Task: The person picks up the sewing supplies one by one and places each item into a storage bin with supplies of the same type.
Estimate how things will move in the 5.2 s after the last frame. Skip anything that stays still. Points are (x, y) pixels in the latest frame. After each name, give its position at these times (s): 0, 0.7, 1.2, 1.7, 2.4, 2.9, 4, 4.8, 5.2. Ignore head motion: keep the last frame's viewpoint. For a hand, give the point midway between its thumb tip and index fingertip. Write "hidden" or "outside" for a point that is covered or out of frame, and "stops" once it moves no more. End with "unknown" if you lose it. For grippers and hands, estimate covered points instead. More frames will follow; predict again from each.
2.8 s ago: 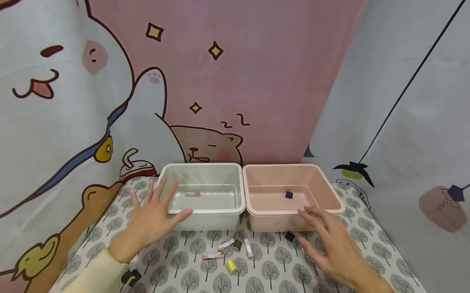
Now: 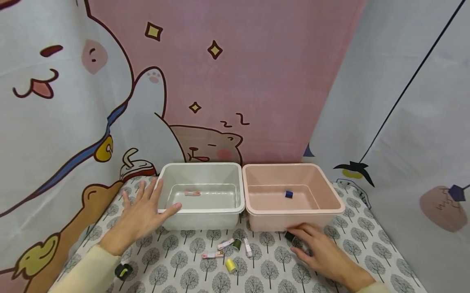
black thread spool: (289, 236) (289, 238) (287, 239) (286, 240) (286, 241) (285, 241) (287, 238) (289, 230) (291, 222)
right hand: (294, 240) (294, 240) (292, 240) (289, 241) (289, 242) (288, 244) (291, 241) (292, 233) (294, 226)

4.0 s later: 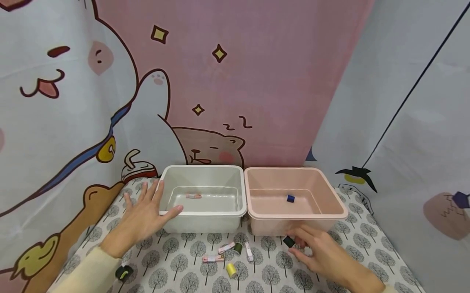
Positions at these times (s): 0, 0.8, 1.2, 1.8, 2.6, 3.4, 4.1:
black thread spool: (289, 242) (291, 234) (293, 225) (296, 210) (302, 189) (305, 177) (308, 172)
right hand: (293, 245) (294, 237) (296, 230) (300, 211) (307, 193) (309, 181) (313, 175)

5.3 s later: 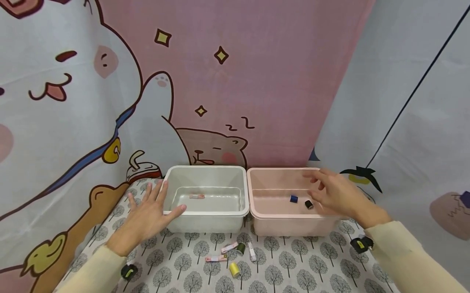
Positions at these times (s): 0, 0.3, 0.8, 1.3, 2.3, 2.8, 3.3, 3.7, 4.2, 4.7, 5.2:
right hand: (311, 184) (309, 189) (308, 198) (301, 209) (280, 240) (268, 248) (259, 249) (254, 250) stops

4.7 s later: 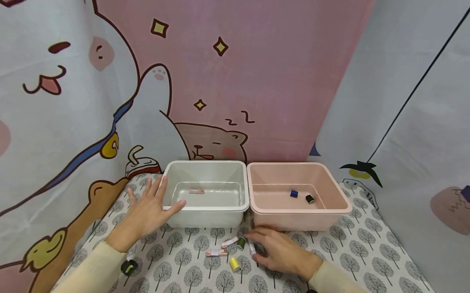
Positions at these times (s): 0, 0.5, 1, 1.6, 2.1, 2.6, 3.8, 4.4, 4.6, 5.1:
small white and pink packet: (252, 247) (252, 248) (252, 248) (253, 246) (253, 244) (249, 241) (232, 197) (221, 179) (218, 178) (215, 171)
right hand: (253, 246) (254, 247) (254, 247) (255, 245) (254, 243) (250, 241) (234, 197) (224, 179) (221, 178) (218, 171)

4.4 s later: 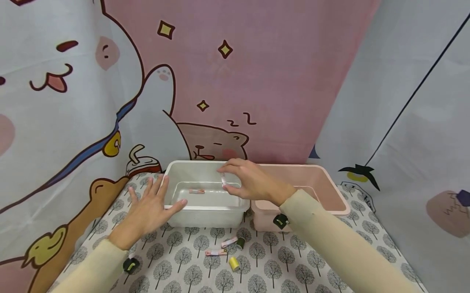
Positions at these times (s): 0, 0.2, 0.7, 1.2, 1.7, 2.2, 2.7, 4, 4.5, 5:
small white and pink packet: (223, 179) (221, 178) (218, 171) (216, 168) (214, 165) (214, 200) stops
right hand: (226, 179) (223, 178) (220, 171) (218, 168) (216, 166) (221, 171) (220, 174) (224, 197) (226, 210) (226, 221)

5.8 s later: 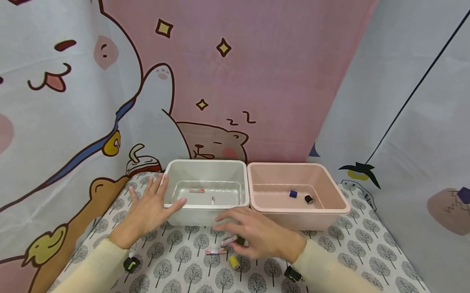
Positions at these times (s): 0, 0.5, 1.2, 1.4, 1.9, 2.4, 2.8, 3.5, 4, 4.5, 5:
yellow thread spool: (234, 262) (234, 262) (234, 262) (234, 262) (234, 262) (234, 263) (235, 260) (239, 254) (241, 250) (243, 243) (247, 233)
right hand: (226, 239) (231, 254) (235, 264) (236, 265) (236, 265) (235, 266) (236, 263) (241, 257) (244, 253) (247, 248) (249, 236)

